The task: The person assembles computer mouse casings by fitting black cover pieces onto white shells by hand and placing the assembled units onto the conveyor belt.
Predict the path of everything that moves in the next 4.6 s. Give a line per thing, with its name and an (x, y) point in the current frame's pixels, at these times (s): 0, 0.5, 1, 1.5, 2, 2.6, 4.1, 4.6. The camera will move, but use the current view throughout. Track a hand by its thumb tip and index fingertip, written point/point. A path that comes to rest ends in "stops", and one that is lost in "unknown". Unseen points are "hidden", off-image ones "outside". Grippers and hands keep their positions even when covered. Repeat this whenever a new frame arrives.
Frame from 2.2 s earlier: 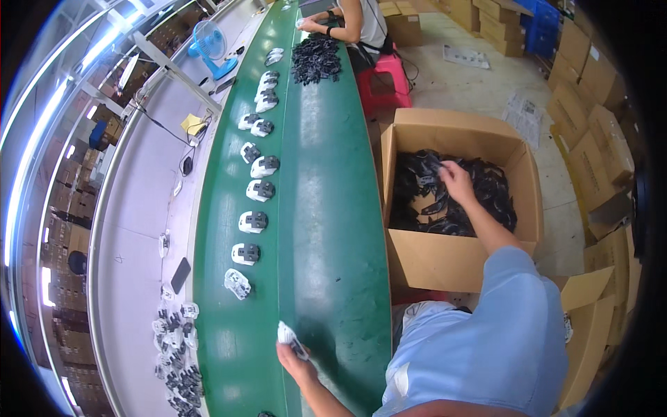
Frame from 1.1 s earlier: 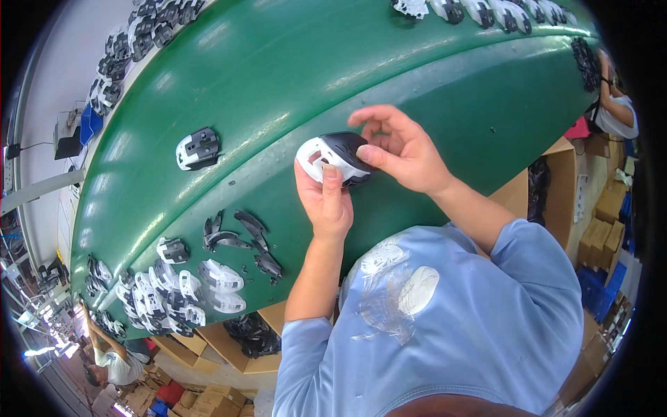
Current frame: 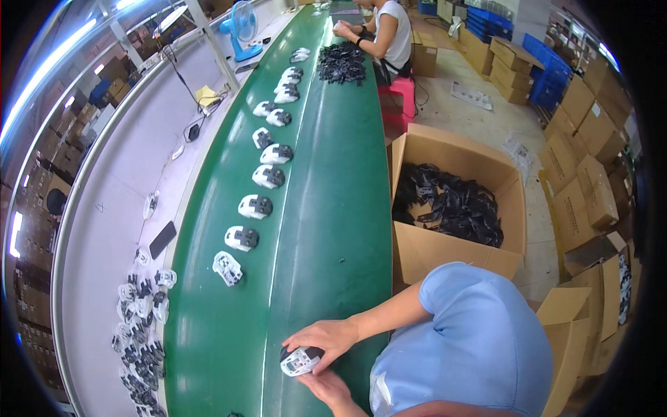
white mouse shell: (299, 361) (316, 340) (319, 347) (308, 346) (297, 351) (300, 348) (317, 368) (290, 390)
black mouse cover piece: (296, 349) (301, 343) (307, 336) (294, 341) (288, 344) (291, 330) hidden hidden
black mouse cover piece: outside outside outside outside (300, 410) (308, 342) (325, 378) (303, 392)
left hand: (302, 376)/(285, 361) (331, 345)/(299, 336) (336, 351)/(304, 339) (332, 392)/(289, 393) (303, 412)/(298, 415) (326, 348)/(289, 338) (337, 373)/(301, 368) (299, 401)/(263, 387)
right hand: (319, 372)/(289, 349) (332, 337)/(303, 325) (333, 347)/(309, 333) (327, 342)/(298, 331) (319, 389)/(296, 393) (325, 331)/(304, 326) (329, 355)/(297, 354) (314, 379)/(289, 367)

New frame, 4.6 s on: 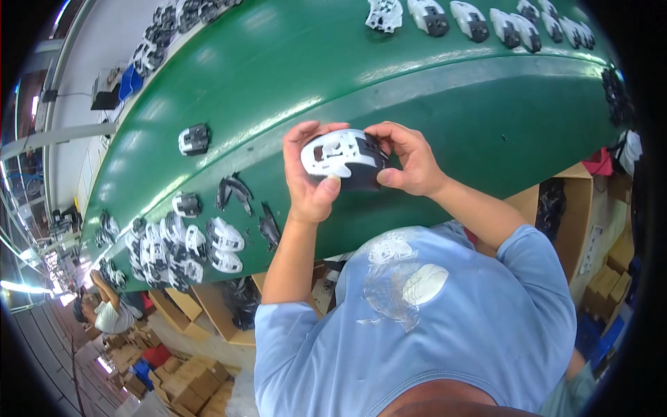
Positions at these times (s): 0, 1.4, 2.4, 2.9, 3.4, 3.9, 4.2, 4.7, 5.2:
white mouse shell: (340, 156) (264, 75) stops
white mouse shell: (384, 15) (384, 15) (384, 15) (384, 15) (384, 15) (384, 15) (384, 15) (369, 24) (390, 119)
black mouse cover piece: (357, 176) hidden hidden hidden hidden hidden (272, 83) stops
left hand: (345, 181)/(318, 122) outside outside outside outside (403, 116)/(415, 99) (422, 112)/(413, 91) (354, 13)/(358, 16) (339, 103)/(385, 102)
right hand: (374, 178)/(365, 137) (474, 195)/(488, 167) (472, 181)/(480, 166) (474, 178)/(481, 163) (482, 178)/(489, 164) (528, 181)/(532, 176) (544, 209)/(555, 204) (543, 209)/(549, 202) (580, 218)/(581, 213)

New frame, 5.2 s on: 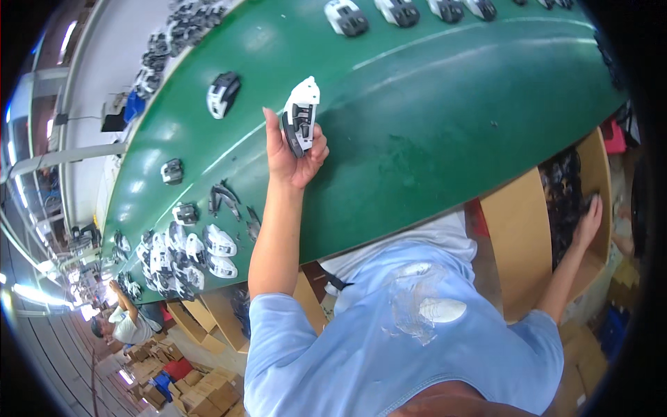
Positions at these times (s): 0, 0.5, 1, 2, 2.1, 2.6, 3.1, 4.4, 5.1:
white mouse shell: (300, 115) (334, 181) (325, 180) (332, 189) (336, 189) (351, 176) (364, 175) (354, 137) (368, 202)
black mouse cover piece: (589, 201) (358, 188) (383, 164) (342, 168) (342, 167) (352, 151) (362, 155) hidden hidden
black mouse cover piece: (253, 223) (253, 223) (253, 223) (253, 223) (253, 223) (253, 223) (253, 223) (384, 108) (373, 139)
left hand: (268, 112)/(310, 101) (303, 179)/(333, 162) (322, 193)/(311, 163) (353, 204)/(328, 172) (354, 204)/(331, 171) (360, 202)/(342, 160) (366, 189)/(352, 154) (361, 158)/(350, 120) (391, 227)/(361, 171)
right hand: (596, 198)/(597, 191) (366, 162)/(358, 157) (382, 170)/(390, 163) (361, 191)/(351, 170) (362, 191)/(352, 171) (371, 200)/(362, 149) (381, 188)/(370, 152) (385, 133)/(389, 101) (382, 128)/(376, 110)

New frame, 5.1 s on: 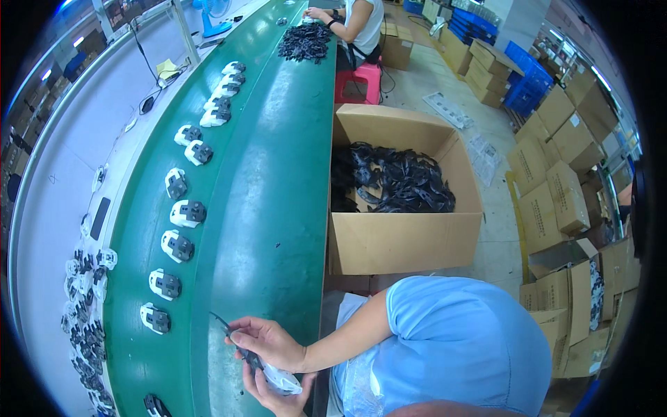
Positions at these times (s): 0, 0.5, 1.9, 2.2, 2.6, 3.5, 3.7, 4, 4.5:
white mouse shell: (275, 375) (243, 370) (248, 353) (242, 355) (231, 376) (140, 382) (161, 400) stops
white mouse shell: (155, 318) (155, 318) (155, 318) (155, 318) (155, 318) (155, 318) (155, 318) (155, 318) (151, 346)
black mouse cover piece: (240, 344) (247, 356) (262, 366) (257, 366) (218, 375) (148, 383) hidden hidden hidden
left hand: (306, 370)/(252, 366) (254, 354)/(240, 353) (271, 355)/(238, 349) (269, 360)/(232, 350) (213, 398)/(203, 372) (148, 378)/(136, 395) (170, 396)/(155, 408) (140, 345)/(128, 358) (156, 353)/(142, 353)
right hand: (234, 337)/(225, 328) (264, 348)/(244, 348) (273, 338)/(238, 332) (267, 343)/(231, 336) (267, 390)/(231, 365) (263, 130)/(234, 126) (239, 27)/(215, 29) (316, 91)/(310, 98) (376, 195)/(375, 186)

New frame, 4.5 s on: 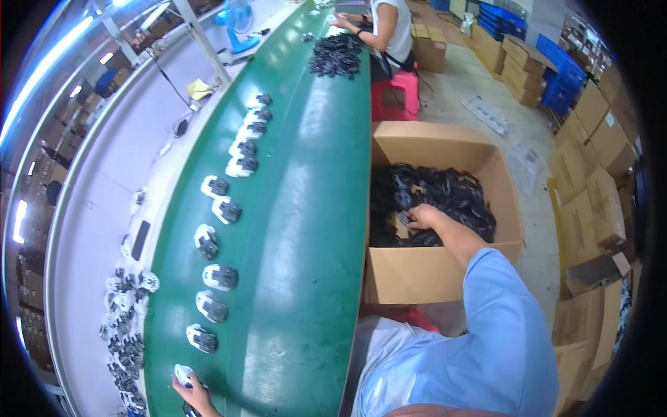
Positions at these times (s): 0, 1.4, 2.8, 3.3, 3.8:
white mouse shell: (185, 377) (256, 391) (263, 381) (268, 380) (281, 362)
black mouse cover piece: (404, 218) (281, 368) (271, 362) (271, 364) hidden
left hand: (189, 371)/(175, 369) (282, 382)/(263, 381) (279, 378)/(266, 370) (278, 377)/(268, 366) (298, 362)/(257, 360)
right hand: (409, 225)/(409, 214) (292, 369)/(291, 361) (292, 366)/(273, 358) (295, 366)/(279, 360) (304, 353)/(271, 345)

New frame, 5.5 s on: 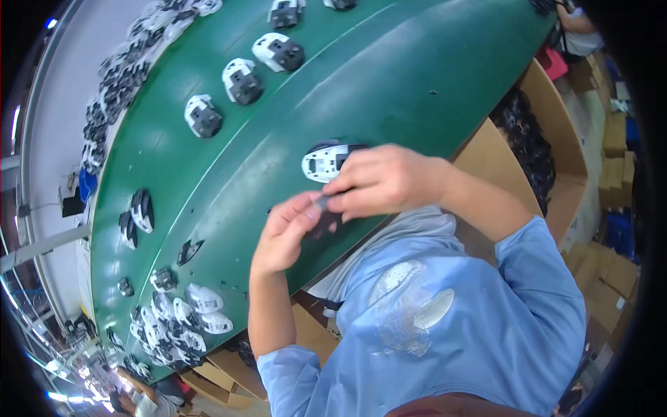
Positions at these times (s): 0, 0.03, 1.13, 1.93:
white mouse shell: (329, 163) (329, 163) (297, 200) (308, 178)
black mouse cover piece: (324, 208) (331, 195) (321, 199) (324, 195)
left hand: (309, 215)/(317, 195) (316, 211)/(314, 178) (302, 190)/(297, 189) (308, 194)/(278, 163)
right hand: (353, 212)/(338, 200) (362, 198)/(350, 184) (337, 208)/(324, 189) (346, 199)/(309, 147)

